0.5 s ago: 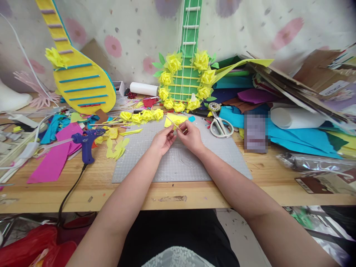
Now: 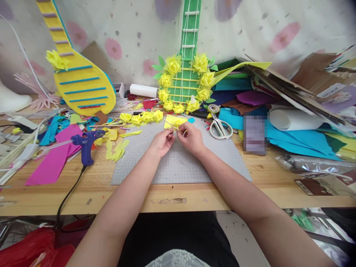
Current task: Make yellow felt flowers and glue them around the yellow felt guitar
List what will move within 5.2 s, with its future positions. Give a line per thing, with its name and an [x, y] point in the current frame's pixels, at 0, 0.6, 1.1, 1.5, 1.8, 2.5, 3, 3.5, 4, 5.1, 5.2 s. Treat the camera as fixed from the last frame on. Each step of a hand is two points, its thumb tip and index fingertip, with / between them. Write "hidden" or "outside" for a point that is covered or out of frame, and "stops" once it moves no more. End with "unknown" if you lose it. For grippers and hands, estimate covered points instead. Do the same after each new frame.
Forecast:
yellow felt flower: [175, 125] [173, 123] [168, 120] [175, 123] [187, 133] [182, 132] [179, 117] [173, 121] [173, 119] [168, 120] [169, 120]
thin wooden stick: [173, 125] [174, 125] [169, 128] [171, 128] [209, 102] [190, 117] [190, 120] [188, 115] [183, 116] [173, 128] [173, 128]
left hand: [173, 129]/[172, 129] [169, 125]/[169, 125] [167, 126]/[167, 124] [168, 130]/[167, 123] [165, 128]/[164, 123] [180, 138]/[177, 123] [177, 132]/[178, 130] [172, 126]/[171, 127] [171, 126]/[169, 124] [168, 127]/[166, 125] [169, 129]/[167, 125]
right hand: [179, 132]/[181, 133] [180, 130]/[180, 131] [176, 130]/[172, 130] [176, 130]/[174, 132] [207, 110]/[203, 114] [190, 121]/[190, 124] [195, 115]/[196, 117] [188, 119]/[188, 122] [183, 121]/[183, 125] [177, 128]/[177, 132] [178, 128]/[177, 131]

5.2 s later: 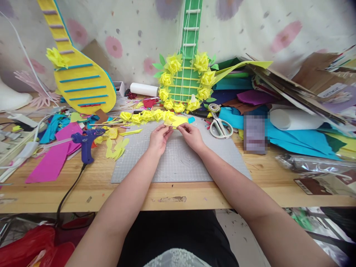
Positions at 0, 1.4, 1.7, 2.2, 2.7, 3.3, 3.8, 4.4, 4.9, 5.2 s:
thin wooden stick: [174, 127] [173, 130] [172, 131] [174, 130] [177, 127] [174, 128] [181, 125] [173, 130] stops

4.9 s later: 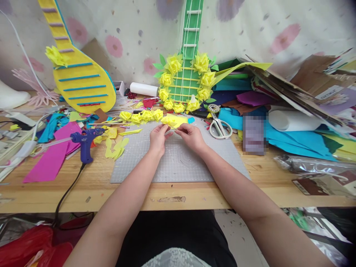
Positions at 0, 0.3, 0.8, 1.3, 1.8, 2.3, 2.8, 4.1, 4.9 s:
thin wooden stick: [173, 130] [172, 131] [171, 130] [172, 131] [172, 130] [172, 130] [172, 131] [182, 119] [183, 119]
left hand: [168, 125]/[167, 124] [168, 125]/[167, 125] [166, 124]/[166, 124] [165, 124]/[165, 125] [168, 124]/[166, 125] [169, 123]/[166, 124] [168, 124]/[163, 123] [169, 133]/[165, 125] [169, 131]/[167, 122]
right hand: [175, 131]/[178, 134] [175, 132]/[176, 135] [174, 131]/[173, 134] [174, 133]/[176, 137] [174, 132]/[176, 135] [175, 132]/[177, 134] [175, 133]/[177, 133] [178, 123]/[179, 127] [179, 123]/[182, 128]

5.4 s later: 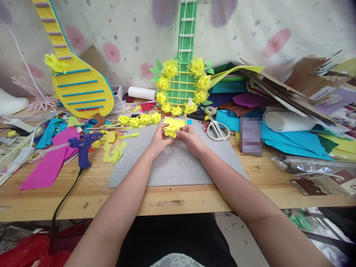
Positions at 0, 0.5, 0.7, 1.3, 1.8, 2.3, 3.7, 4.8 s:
yellow felt flower: [171, 130] [175, 128] [177, 127] [182, 125] [178, 126] [178, 126] [175, 126] [173, 127]
thin wooden stick: [186, 122] [191, 120] [196, 120] [199, 119] [195, 117] [194, 116] [193, 117] [190, 116]
left hand: [175, 140]/[170, 126] [177, 142]/[171, 121] [171, 134]/[166, 126] [174, 132]/[172, 130] [170, 131]/[170, 127] [173, 132]/[172, 131] [171, 132]/[172, 132] [169, 131]/[169, 131]
right hand: [175, 131]/[184, 130] [178, 130]/[188, 128] [181, 127]/[191, 127] [183, 125]/[193, 126] [179, 126]/[189, 126] [178, 126]/[188, 126] [177, 127]/[188, 126] [177, 127]/[185, 126]

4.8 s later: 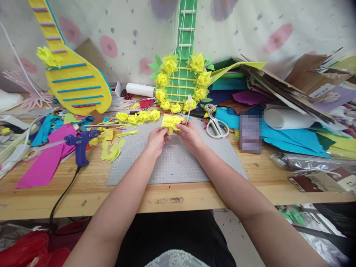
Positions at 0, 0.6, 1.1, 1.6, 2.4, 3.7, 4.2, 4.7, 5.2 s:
yellow felt flower: [172, 125] [172, 123] [172, 123] [169, 120] [168, 120] [165, 122] [164, 122] [165, 121] [163, 124]
thin wooden stick: [189, 113] [189, 114] [188, 114] [170, 129] [171, 129] [167, 130] [167, 131] [168, 129] [166, 131]
left hand: [168, 128]/[168, 128] [171, 126]/[165, 123] [169, 126]/[166, 122] [165, 127]/[163, 120] [165, 125]/[161, 123] [162, 125]/[151, 126] [163, 124]/[149, 128] [161, 123]/[153, 125] [160, 126]/[149, 128]
right hand: [176, 124]/[184, 123] [175, 124]/[184, 124] [178, 120]/[184, 124] [172, 129]/[173, 137] [170, 129]/[172, 138] [169, 132]/[171, 136] [169, 132]/[169, 136] [171, 130]/[173, 134] [169, 133]/[171, 136]

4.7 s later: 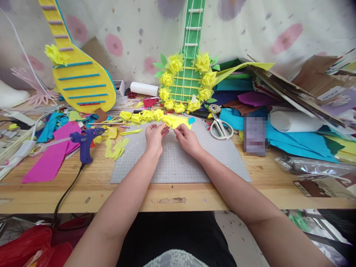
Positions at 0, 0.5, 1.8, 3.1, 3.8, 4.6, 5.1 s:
yellow felt flower: [169, 121] [166, 124] [166, 124] [165, 124] [167, 132] [165, 130] [162, 139]
thin wooden stick: [172, 129] [170, 131] [170, 133] [172, 131] [181, 128] [191, 123] [188, 123]
left hand: [165, 122]/[157, 124] [163, 125]/[152, 127] [164, 125]/[159, 126] [161, 119]/[162, 121] [171, 130]/[165, 125] [171, 137]/[170, 120] [148, 129]/[145, 125]
right hand: [175, 130]/[177, 134] [173, 132]/[174, 136] [172, 133]/[173, 137] [174, 133]/[175, 135] [184, 125]/[185, 125] [196, 120]/[196, 119] [194, 120]/[195, 121]

